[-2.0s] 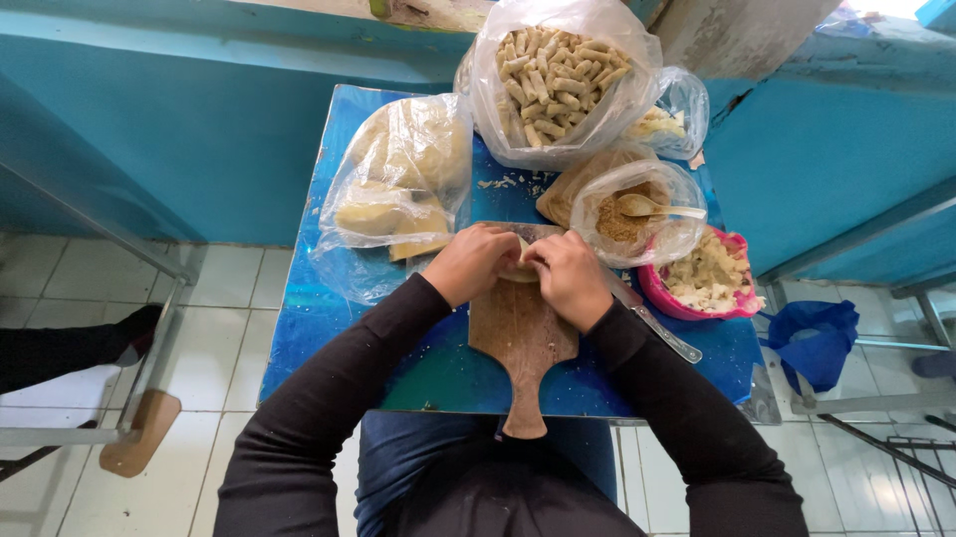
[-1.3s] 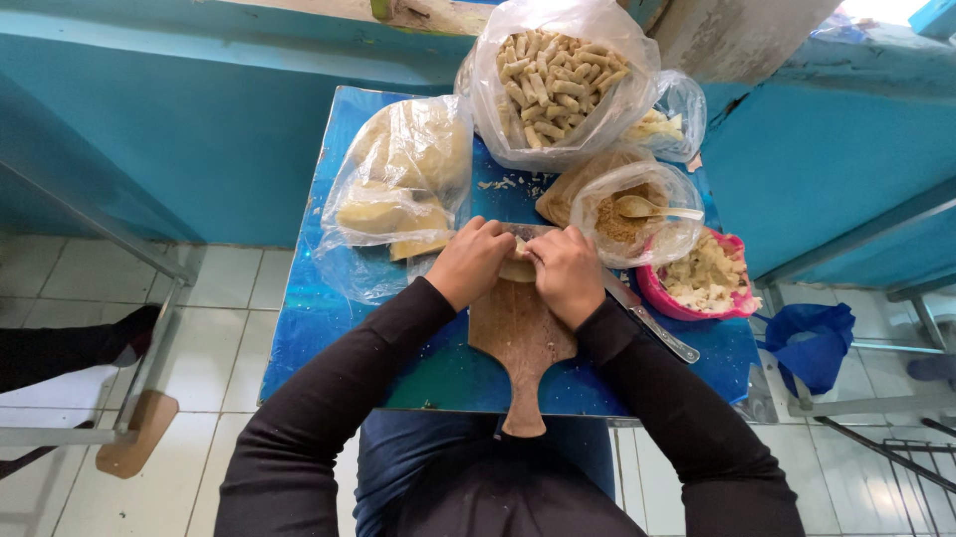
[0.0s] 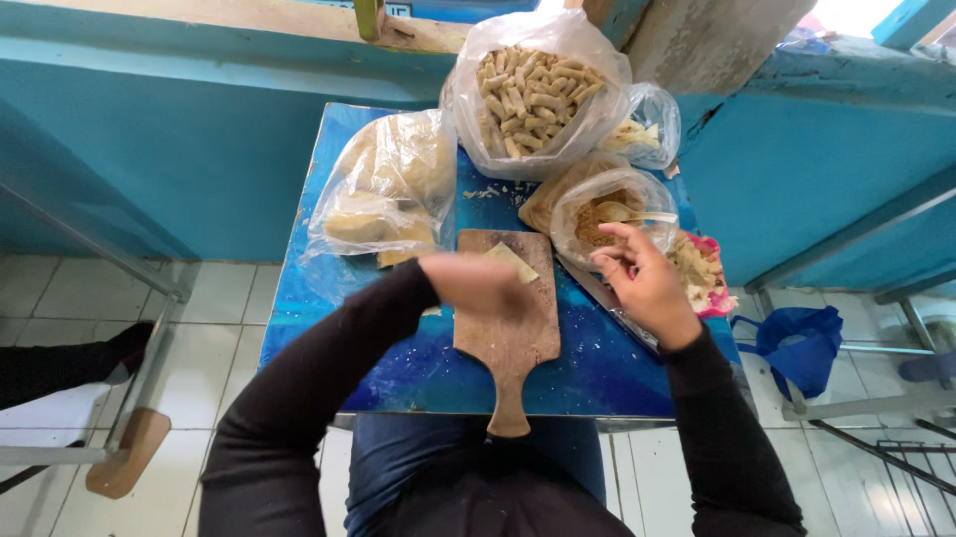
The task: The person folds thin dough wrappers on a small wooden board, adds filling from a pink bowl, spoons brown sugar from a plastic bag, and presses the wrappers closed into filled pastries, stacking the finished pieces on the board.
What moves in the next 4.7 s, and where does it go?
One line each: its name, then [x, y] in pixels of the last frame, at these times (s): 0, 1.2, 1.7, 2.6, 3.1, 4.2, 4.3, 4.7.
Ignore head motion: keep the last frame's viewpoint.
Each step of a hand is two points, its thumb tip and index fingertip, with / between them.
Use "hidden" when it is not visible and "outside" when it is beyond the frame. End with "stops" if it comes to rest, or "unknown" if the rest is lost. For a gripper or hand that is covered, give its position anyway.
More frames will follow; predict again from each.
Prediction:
white plastic spoon: [630, 215] [628, 200] [640, 207] [525, 274] [641, 219] [604, 232] stops
torn dough wrapper scrap: hidden hidden hidden hidden hidden hidden [502, 245] [492, 325]
left hand: [520, 321]/[538, 322] [484, 272]/[472, 258] [485, 272]/[475, 256] [435, 296]/[436, 296] [495, 279]/[481, 271] [510, 267]/[505, 265] [493, 257]/[496, 254] [479, 316]/[487, 310]
right hand: [600, 259]/[602, 229] [618, 181]/[618, 185] [670, 188]/[658, 190] [549, 287]/[531, 272] [631, 230]/[655, 197] [540, 259]/[538, 253] [550, 249]/[550, 243] [537, 252]/[529, 243]

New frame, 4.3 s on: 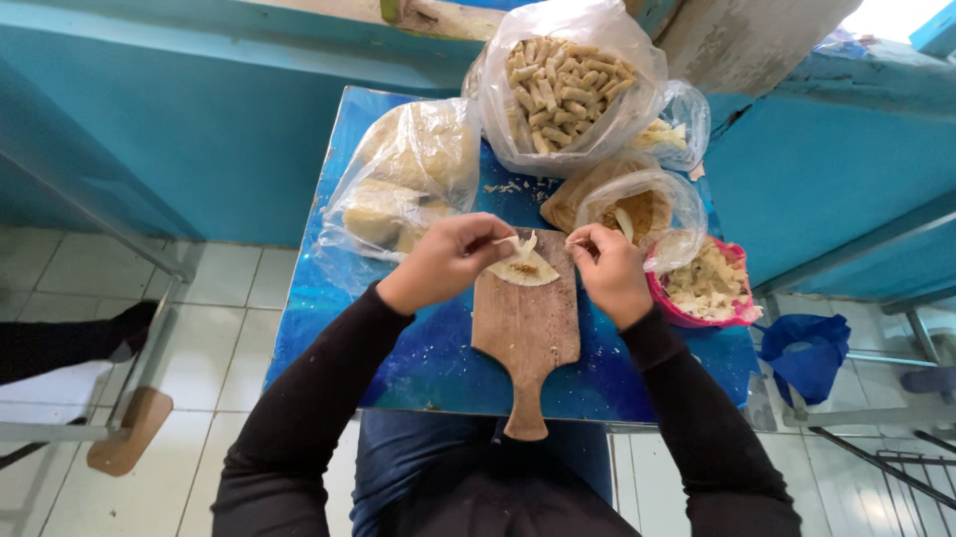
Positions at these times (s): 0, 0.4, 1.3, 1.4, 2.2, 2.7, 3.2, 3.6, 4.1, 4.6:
torn dough wrapper scrap: [523, 243] [504, 321] stops
left hand: [511, 254]/[514, 251] [491, 312]/[499, 306] [499, 265]/[488, 259] [500, 264]/[490, 259] [518, 256]/[519, 245] [518, 266]/[524, 245] [519, 270]/[530, 252] [518, 270]/[525, 255] [516, 272]/[529, 258] [508, 282]/[520, 269]
right hand: [567, 247]/[567, 241] [553, 250]/[546, 241] [524, 256]/[521, 252] [525, 256]/[524, 249] [534, 254]/[534, 250] [545, 258]/[550, 256] [543, 252]/[543, 236] [545, 254]/[549, 235] [540, 255]/[544, 236] [539, 280]/[536, 273]

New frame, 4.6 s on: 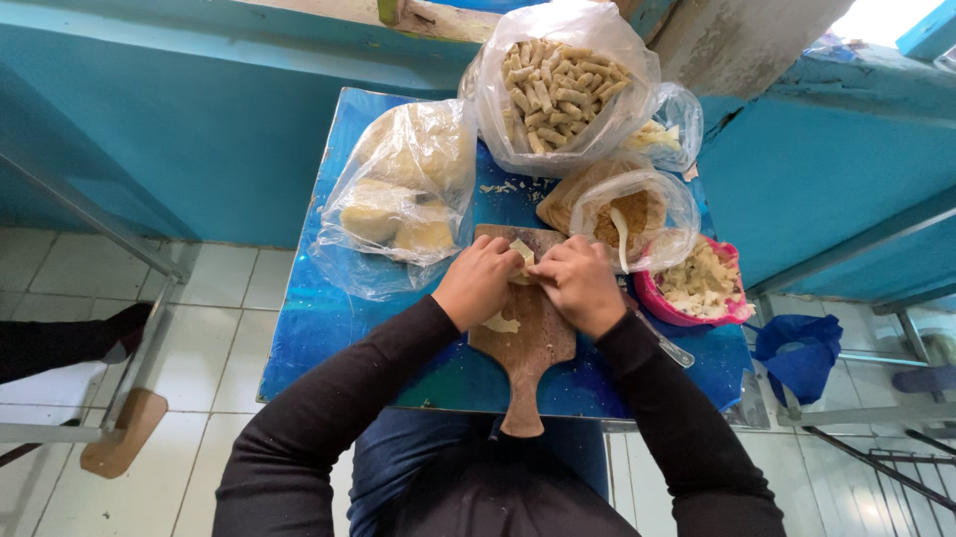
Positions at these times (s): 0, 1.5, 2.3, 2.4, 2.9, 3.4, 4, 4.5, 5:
filled dough wrapper: [523, 263] [522, 252] [521, 251] [519, 250] [519, 243] [516, 233] [520, 256] hidden hidden
left hand: [504, 281]/[516, 268] [515, 256]/[517, 252] [514, 253]/[518, 250] [512, 248]/[518, 241] [512, 246]/[515, 241] [502, 241]/[518, 222] [510, 262]/[517, 250] [421, 261]/[421, 264] [411, 225]/[413, 225]
right hand: [535, 279]/[532, 273] [527, 260]/[523, 251] [525, 251]/[521, 245] [523, 248]/[522, 243] [520, 240]/[520, 237] [530, 238]/[511, 222] [529, 266]/[522, 255] [603, 150]/[609, 114] [543, 236]/[551, 201]

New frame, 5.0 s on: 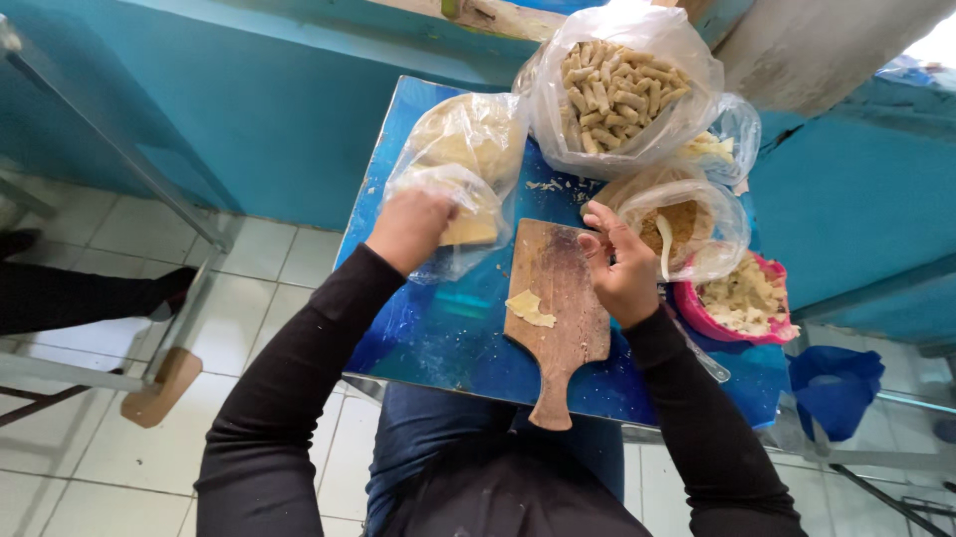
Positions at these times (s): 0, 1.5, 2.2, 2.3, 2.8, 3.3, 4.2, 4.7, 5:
stack of thin dough wrappers: hidden [569, 246] [546, 245] [548, 245] [550, 241] [551, 242] [551, 251] [524, 213] [527, 214]
thin dough wrapper: hidden hidden hidden hidden hidden hidden [583, 236] [552, 249] [548, 256]
left hand: [453, 214]/[454, 215] [561, 244]/[555, 218] [545, 218]/[570, 226] [544, 222]/[566, 222] [547, 263]/[557, 202] [549, 268]/[556, 199] [536, 251]/[539, 197] [512, 223]/[500, 161] [515, 224]/[500, 165]
right hand: [582, 237]/[594, 204] [575, 233]/[547, 236] [543, 270]/[549, 259] [549, 266]/[549, 256] [553, 266]/[552, 259] [555, 265]/[553, 259] [607, 217]/[592, 212] [557, 260]/[558, 253] [544, 278]/[546, 272]

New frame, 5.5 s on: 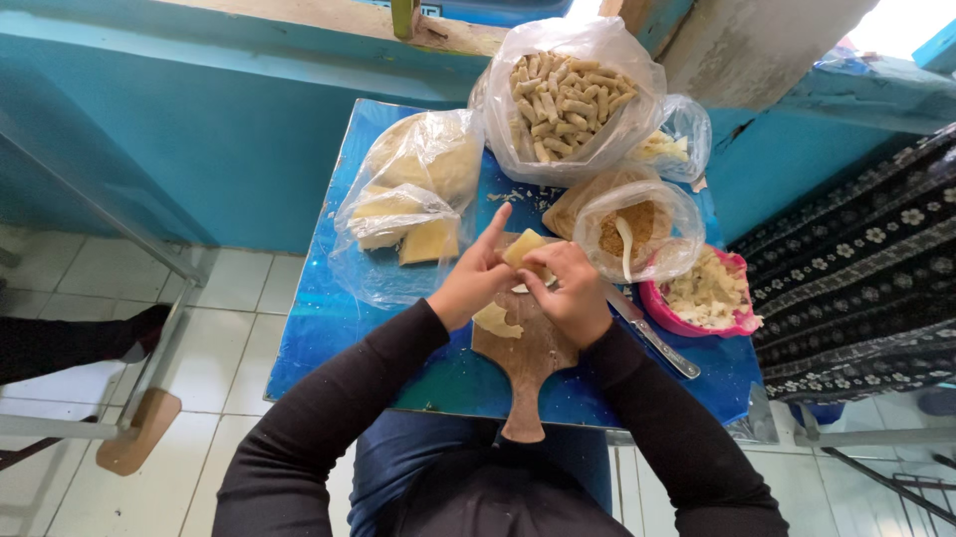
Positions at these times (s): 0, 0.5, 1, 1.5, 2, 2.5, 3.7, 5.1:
stack of thin dough wrappers: [524, 249] [524, 249] [525, 248] [515, 242] [491, 231] [501, 238] [496, 241] [528, 260]
thin dough wrapper: hidden hidden hidden [573, 232] [518, 271] [518, 279] hidden hidden
thin dough wrapper: hidden hidden hidden hidden hidden hidden [521, 276] [528, 300]
left hand: [517, 272]/[510, 198] [527, 272]/[506, 199] [522, 273]/[503, 201] [508, 239]/[488, 171] [482, 234]/[460, 185] [496, 243]/[474, 187] [495, 232]/[460, 186] [524, 271]/[511, 205]
right hand: [525, 270]/[528, 258] [530, 272]/[525, 261] [534, 266]/[528, 260] [607, 219]/[596, 212] [530, 286]/[531, 280] [519, 307]/[525, 289] [535, 289]/[538, 284] [538, 277]/[536, 268]

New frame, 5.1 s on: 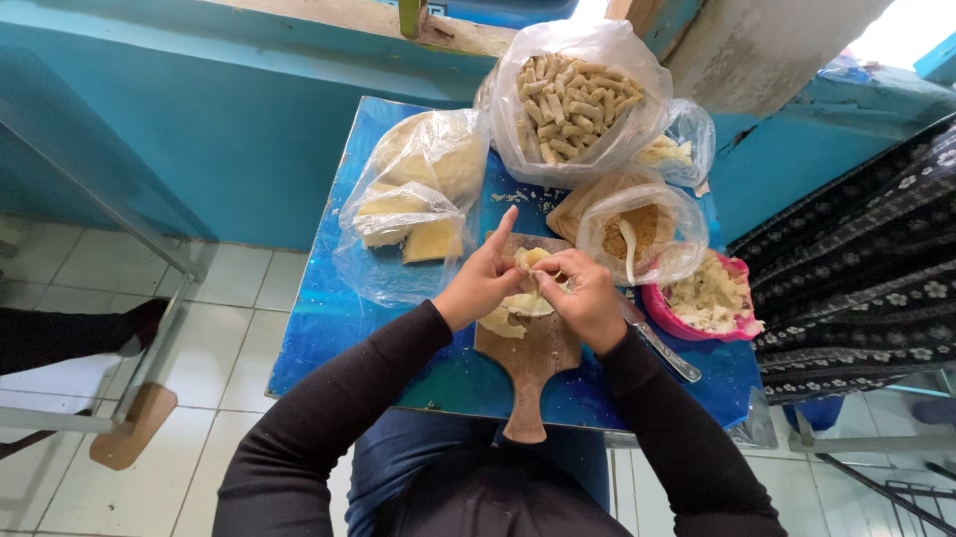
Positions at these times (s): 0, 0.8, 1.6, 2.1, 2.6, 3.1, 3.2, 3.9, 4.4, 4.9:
stack of thin dough wrappers: [530, 261] [531, 261] [532, 256] [499, 238] [512, 247] [533, 268] [530, 269] [493, 252] [511, 286] [541, 321]
thin dough wrapper: hidden hidden [587, 239] [530, 280] [534, 298] [534, 298] [534, 298] hidden hidden hidden
thin dough wrapper: hidden hidden hidden hidden hidden [552, 267] [564, 263] [537, 285] stops
left hand: [526, 272]/[514, 206] [526, 281]/[513, 204] [517, 269]/[502, 199] [498, 246]/[469, 188] [515, 249]/[494, 192] [537, 278]/[536, 214] [538, 275]/[534, 213] [486, 265]/[474, 198] [505, 301]/[484, 230] [529, 323]/[523, 260]
right hand: [540, 278]/[538, 269] [539, 276]/[539, 270] [626, 223]/[612, 220] [533, 310]/[535, 301] [522, 324]/[536, 303] [556, 274]/[555, 270] [574, 264]/[562, 261] [553, 323]/[541, 303] [540, 328]/[553, 296] [545, 319]/[547, 286]

